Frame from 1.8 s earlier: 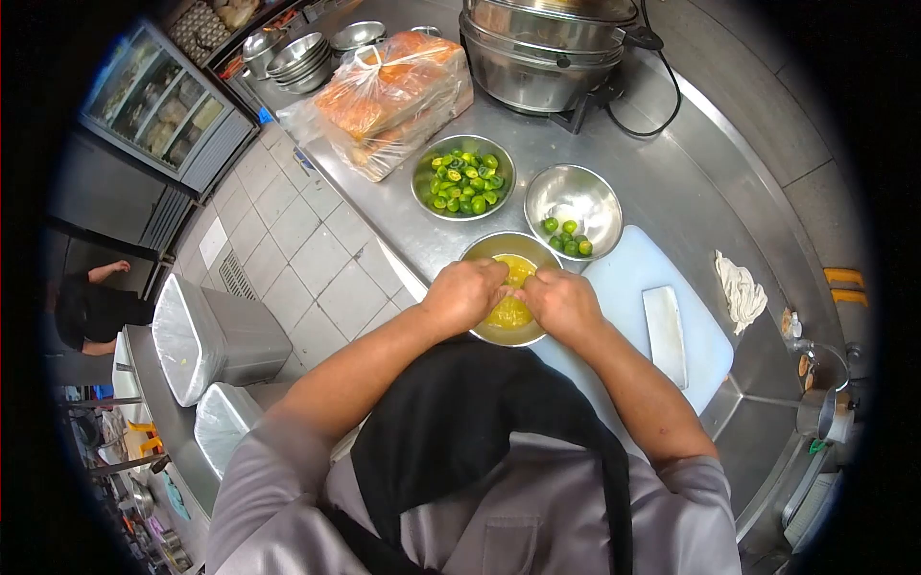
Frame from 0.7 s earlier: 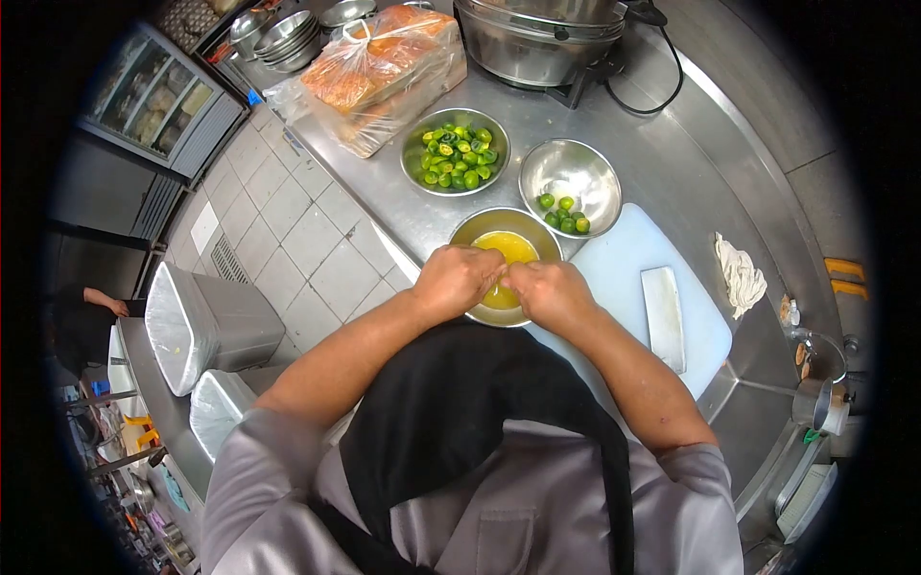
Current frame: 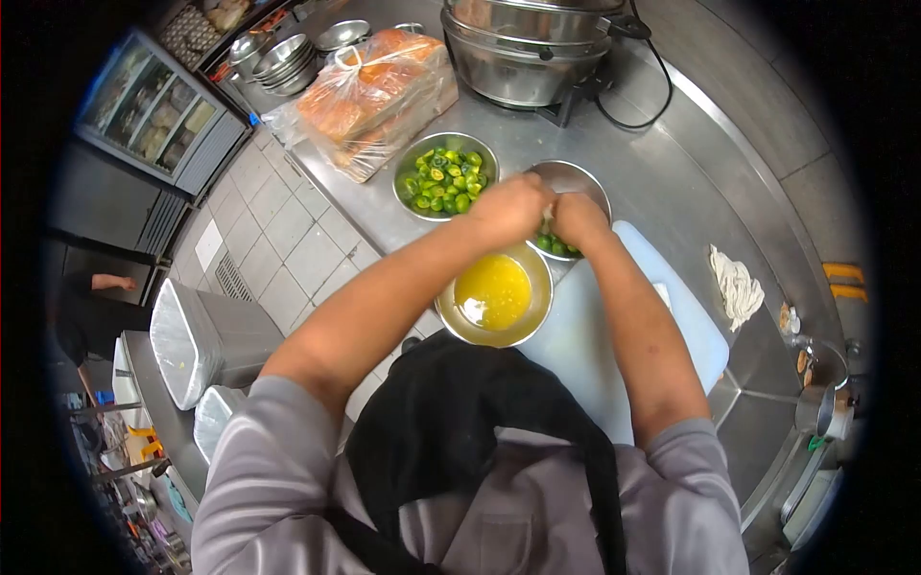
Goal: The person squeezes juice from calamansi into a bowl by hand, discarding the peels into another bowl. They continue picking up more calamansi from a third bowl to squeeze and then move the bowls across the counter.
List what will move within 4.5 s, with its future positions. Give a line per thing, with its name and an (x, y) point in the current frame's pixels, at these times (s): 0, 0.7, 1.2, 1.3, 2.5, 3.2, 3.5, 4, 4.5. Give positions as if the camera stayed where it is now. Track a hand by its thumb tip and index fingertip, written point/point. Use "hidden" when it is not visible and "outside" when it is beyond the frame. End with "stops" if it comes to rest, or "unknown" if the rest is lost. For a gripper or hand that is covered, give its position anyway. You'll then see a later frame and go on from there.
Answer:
left hand: (539, 211)/(540, 203) (510, 252)/(521, 233) (490, 293)/(481, 282) (491, 293)/(480, 283) (494, 287)/(490, 279) (487, 302)/(483, 298) (449, 178)/(444, 161) (547, 240)/(549, 231) (512, 256)/(522, 237)
right hand: (555, 214)/(558, 209) (516, 305)/(510, 289) (499, 299)/(513, 299) (498, 299)/(513, 299) (521, 288)/(531, 285) (500, 305)/(516, 307) (507, 181)/(511, 177) (584, 220)/(581, 215) (539, 295)/(537, 282)

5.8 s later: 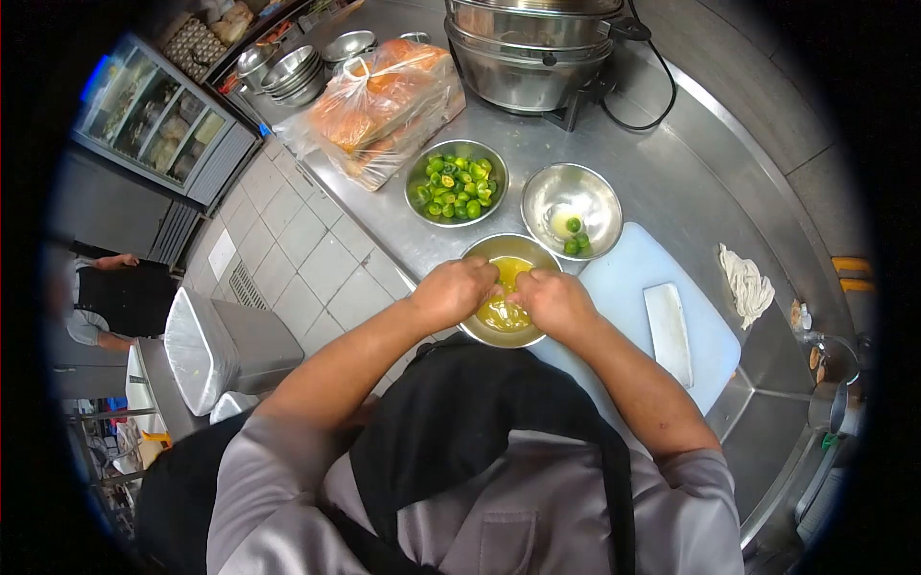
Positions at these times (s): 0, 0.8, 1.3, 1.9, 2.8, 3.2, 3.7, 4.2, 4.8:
small green calamansi: hidden (488, 284) (507, 276) hidden hidden hidden hidden hidden hidden
left hand: (495, 294)/(490, 281) (495, 287)/(505, 275) (500, 287)/(513, 269) (499, 298)/(505, 281) (511, 287)/(517, 268) (451, 189)/(446, 151) (566, 203)/(573, 193) (569, 227)/(580, 219) (500, 268)/(520, 262)
right hand: (512, 298)/(527, 293) (526, 284)/(534, 285) (508, 290)/(518, 273) (502, 306)/(504, 295) (506, 296)/(513, 292) (543, 180)/(546, 165) (580, 235)/(575, 231) (556, 287)/(558, 271) (502, 293)/(516, 302)

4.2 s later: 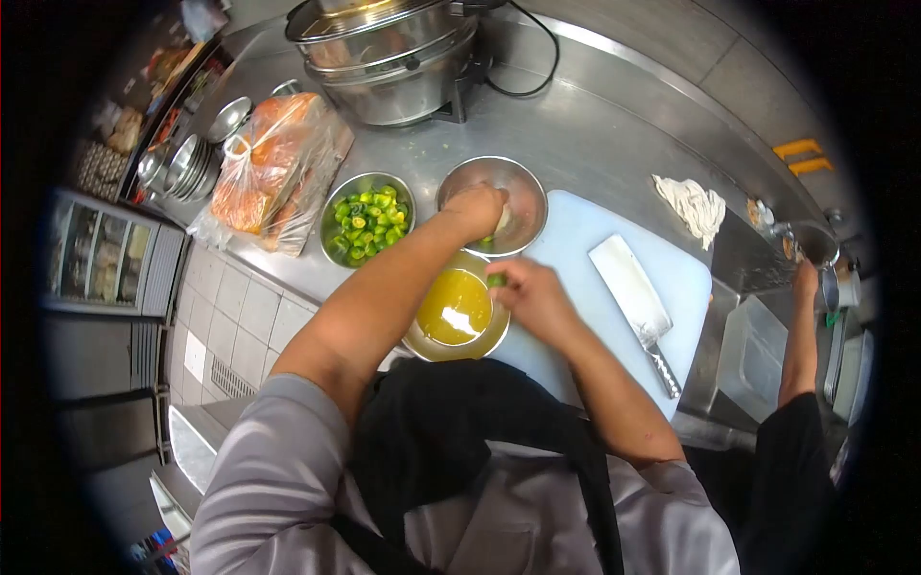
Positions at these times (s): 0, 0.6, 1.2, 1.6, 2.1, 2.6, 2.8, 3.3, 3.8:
small green calamansi: (497, 280) hidden hidden (477, 321) (470, 321) (462, 322) (449, 323) hidden hidden
small green calamansi: hidden hidden hidden (452, 294) (446, 285) (440, 274) hidden hidden hidden
left hand: (490, 220)/(499, 207) (433, 292)/(449, 278) (457, 307)/(448, 296) (450, 310)/(460, 293) (451, 294)/(443, 281) (439, 280)/(450, 278) (429, 286)/(437, 283) (420, 303)/(423, 291) (426, 313)/(425, 303)
right hand: (494, 289)/(490, 273) (444, 314)/(461, 317) (453, 331)/(469, 333) (469, 331)/(478, 321) (460, 309)/(474, 316) (456, 318)/(461, 313) (434, 327)/(448, 315) (421, 317)/(439, 332) (440, 322)/(452, 329)

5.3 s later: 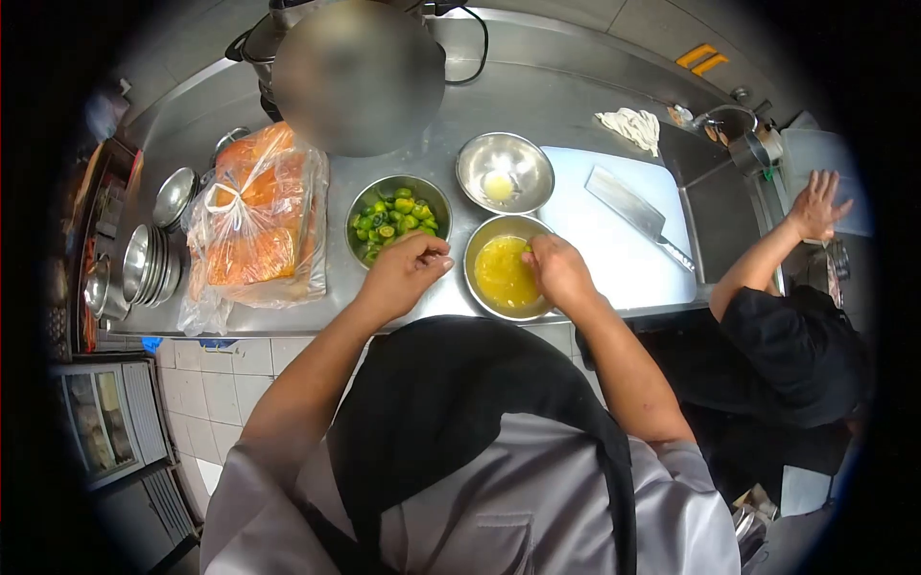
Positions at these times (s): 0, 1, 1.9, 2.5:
left hand: (446, 264)/(443, 252) (392, 297)/(391, 288) (372, 296)/(373, 288) (372, 247)/(366, 251)
right hand: (523, 255)/(534, 253) (515, 261)/(530, 266) (518, 225)/(525, 210) (539, 185)/(544, 191)

